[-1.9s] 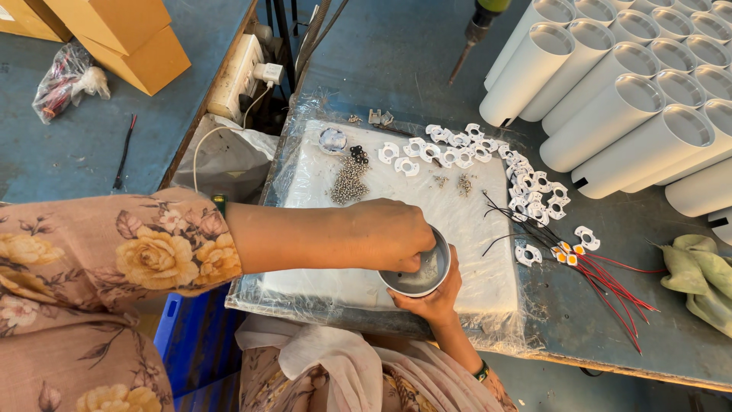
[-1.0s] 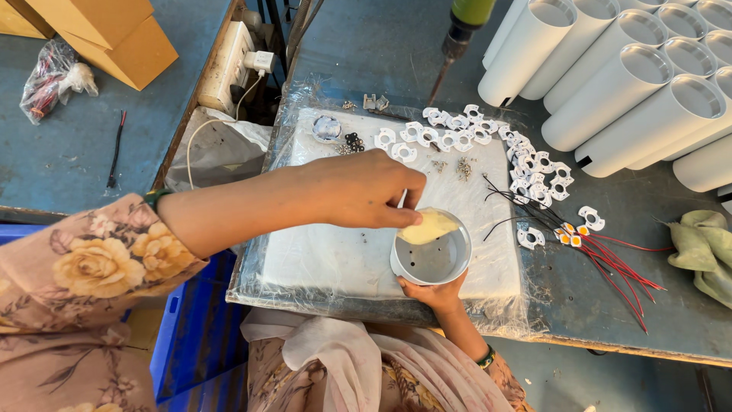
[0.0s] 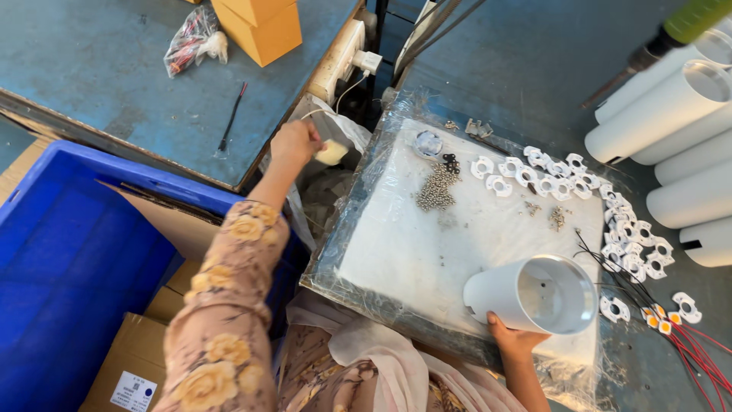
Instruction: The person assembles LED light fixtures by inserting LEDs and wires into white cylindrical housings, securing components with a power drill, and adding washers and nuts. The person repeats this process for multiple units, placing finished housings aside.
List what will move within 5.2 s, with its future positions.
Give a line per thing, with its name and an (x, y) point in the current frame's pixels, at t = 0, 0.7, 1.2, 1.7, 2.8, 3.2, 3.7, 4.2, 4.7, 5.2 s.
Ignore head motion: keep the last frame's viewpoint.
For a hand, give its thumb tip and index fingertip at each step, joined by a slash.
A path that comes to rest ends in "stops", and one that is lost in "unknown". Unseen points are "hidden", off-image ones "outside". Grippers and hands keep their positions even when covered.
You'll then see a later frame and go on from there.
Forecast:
white cylindrical housing: (528, 295) (535, 304) (534, 299) (533, 298) (503, 311) (513, 330) (529, 307) (533, 330) (519, 280) (519, 276)
yellow masking tape piece: (332, 152) (318, 157) (311, 160) (320, 154) hidden hidden hidden hidden hidden hidden
left hand: (332, 148)/(320, 140) (319, 153)/(310, 148) (307, 148)/(278, 148) (324, 136)/(292, 139) (336, 165)/(328, 173) (427, 315)/(457, 235) (497, 357)/(503, 249) (507, 355)/(519, 275) (495, 321)/(481, 226) (395, 286)/(396, 264)
right hand: (489, 308)/(546, 286) (492, 322)/(554, 293) (511, 309)/(568, 281) (507, 306)/(563, 282) (449, 321)/(484, 285) (464, 334)/(503, 289) (468, 333)/(496, 289) (452, 317)/(484, 276) (466, 310)/(499, 265) (681, 332)/(682, 327)

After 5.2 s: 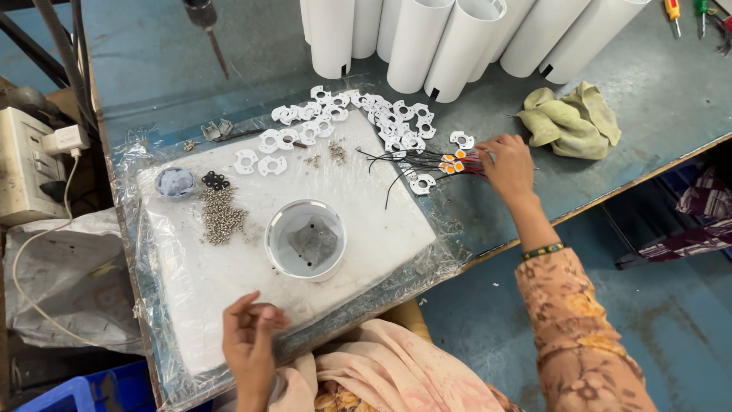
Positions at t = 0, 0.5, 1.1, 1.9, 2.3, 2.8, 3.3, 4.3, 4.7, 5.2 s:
LED chip with red and black wires: hidden (463, 148) (494, 97) (306, 289) (297, 278) (222, 275) (208, 247) (211, 217) stops
left hand: (270, 312)/(258, 293) (292, 311)/(281, 296) (252, 297)/(252, 284) (284, 321)/(279, 311) (268, 307)/(266, 300) (212, 284)/(208, 280) (202, 256)/(198, 248) (207, 225)/(200, 219) stops
right hand: (479, 151)/(478, 146) (470, 141)/(473, 137) (508, 101)/(515, 103) (337, 276)/(338, 275) (336, 271)/(330, 266) (432, 100)/(426, 107) (230, 183)/(221, 172) (210, 168)/(202, 166) (218, 165)/(215, 163) (219, 152)/(214, 147)

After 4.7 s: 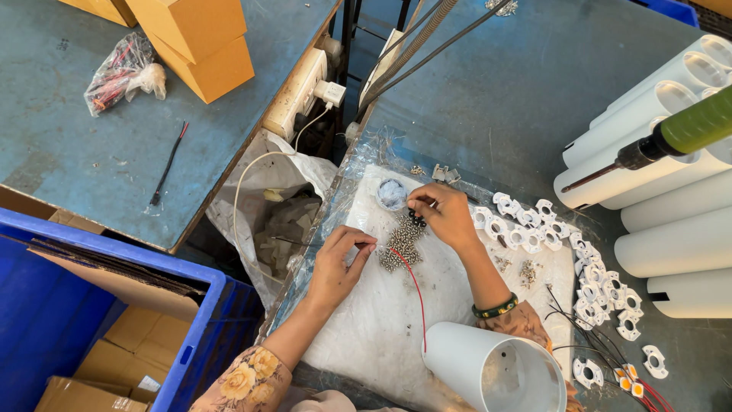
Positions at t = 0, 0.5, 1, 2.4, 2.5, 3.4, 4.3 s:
LED chip with red and black wires: (381, 245) (381, 245) (379, 245) (380, 243) (381, 247) outside outside
small white paste applicator stick: (399, 199) (403, 195) (409, 189) (455, 182) (488, 188) outside outside
left hand: (372, 248)/(372, 241) (372, 246)/(371, 240) (370, 247)/(370, 240) (370, 245)/(366, 238) (373, 247)/(369, 241) outside outside
right hand: (411, 203)/(410, 199) (418, 191)/(417, 184) (423, 188)/(423, 183) (478, 190)/(477, 181) (509, 200)/(508, 192) outside outside

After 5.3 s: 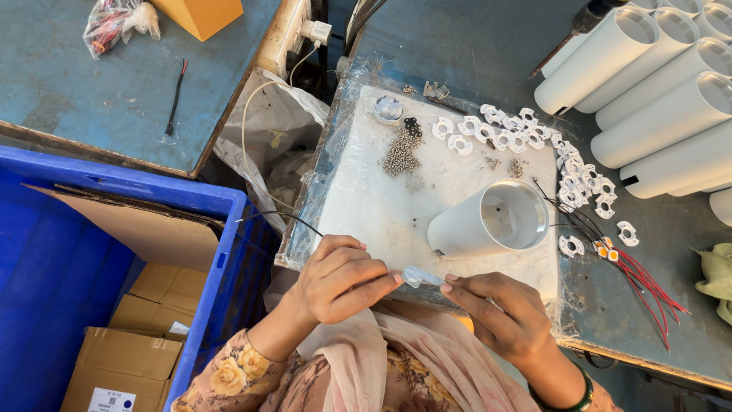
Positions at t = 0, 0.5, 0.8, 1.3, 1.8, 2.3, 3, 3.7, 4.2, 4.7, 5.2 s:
LED chip with red and black wires: (413, 277) (415, 270) (418, 267) (418, 268) (408, 261) (392, 252) (389, 244) (431, 285) (433, 289) (445, 268) (461, 291)
small white paste applicator stick: (429, 277) (437, 274) (442, 271) (438, 273) (479, 231) (439, 116) (406, 120) hidden hidden hidden hidden
left hand: (390, 282)/(396, 276) (391, 277)/(401, 266) (394, 276)/(404, 264) (397, 276)/(403, 264) (383, 265)/(389, 258) (381, 254)/(376, 247) (378, 248)/(375, 241) (417, 282)/(409, 278) (420, 285)/(413, 283) (398, 278)/(411, 260) (410, 288)/(416, 274)
right hand: (461, 291)/(449, 281) (472, 292)/(459, 282) (469, 280)/(471, 274) (470, 288)/(462, 280) (518, 229)/(508, 232) (458, 111)/(455, 104) (417, 129)/(416, 115) (460, 315)/(464, 292) (449, 304)/(441, 300) (462, 290)/(450, 288) (453, 315)/(447, 301)

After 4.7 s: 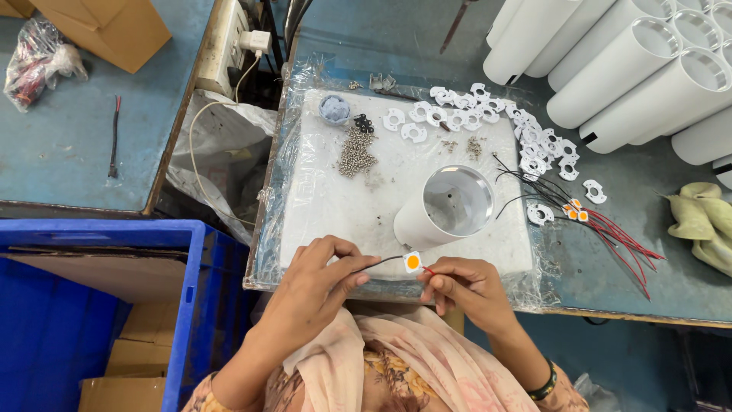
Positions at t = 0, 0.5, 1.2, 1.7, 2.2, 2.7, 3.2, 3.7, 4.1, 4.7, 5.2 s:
white cylindrical housing: (444, 208) (444, 208) (444, 208) (444, 208) (444, 208) (444, 208) (444, 208) (425, 249) (429, 247) (433, 245) (436, 244)
LED chip with red and black wires: (413, 262) (430, 283) (538, 170) (525, 153) (527, 154) (511, 147) (485, 156) (477, 216) (476, 219) (482, 219) (484, 219)
left hand: (362, 282)/(373, 262) (375, 291)/(378, 275) (465, 194)/(461, 179) (452, 184)/(450, 173) (452, 185)/(451, 174) (450, 184)/(445, 170) (446, 194)/(438, 181) (432, 225)/(424, 214) (432, 232)/(422, 219) (433, 234)/(424, 220) (434, 239)/(425, 225)
right hand: (437, 280)/(425, 279) (429, 307)/(420, 294) (531, 192)/(532, 188) (524, 185)/(522, 183) (527, 187)/(527, 184) (505, 177)/(507, 169) (462, 187)/(465, 195) (442, 224)/(446, 224) (445, 226)/(453, 230) (449, 224)/(463, 234) (450, 224)/(466, 234)

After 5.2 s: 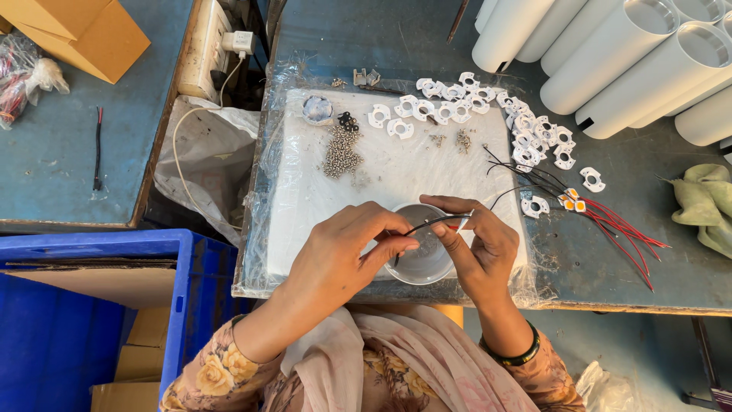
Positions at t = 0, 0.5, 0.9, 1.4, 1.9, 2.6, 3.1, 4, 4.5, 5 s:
white cylindrical housing: (419, 247) (419, 247) (421, 245) (412, 233) (458, 237) (448, 236) (434, 235) (437, 233) (455, 235) (465, 251)
LED chip with red and black wires: (465, 221) (465, 222) (451, 240) (433, 213) (482, 220) (466, 209) hidden hidden hidden hidden
left hand: (411, 245)/(402, 231) (413, 248)/(403, 233) (410, 253)/(403, 249) (398, 240)/(390, 234) (434, 229)/(443, 219) (456, 219)/(461, 198) (430, 219)/(442, 197) (415, 240)/(430, 216) (443, 240)/(460, 219) (440, 268)/(450, 246)
right hand: (433, 226)/(450, 236) (433, 226)/(442, 230) (439, 225)/(443, 219) (413, 289)/(422, 175) (420, 265)/(477, 210) (414, 263)/(477, 211) (406, 260)/(466, 205) (409, 257)/(467, 201) (416, 261)/(482, 208) (422, 272)/(483, 221)

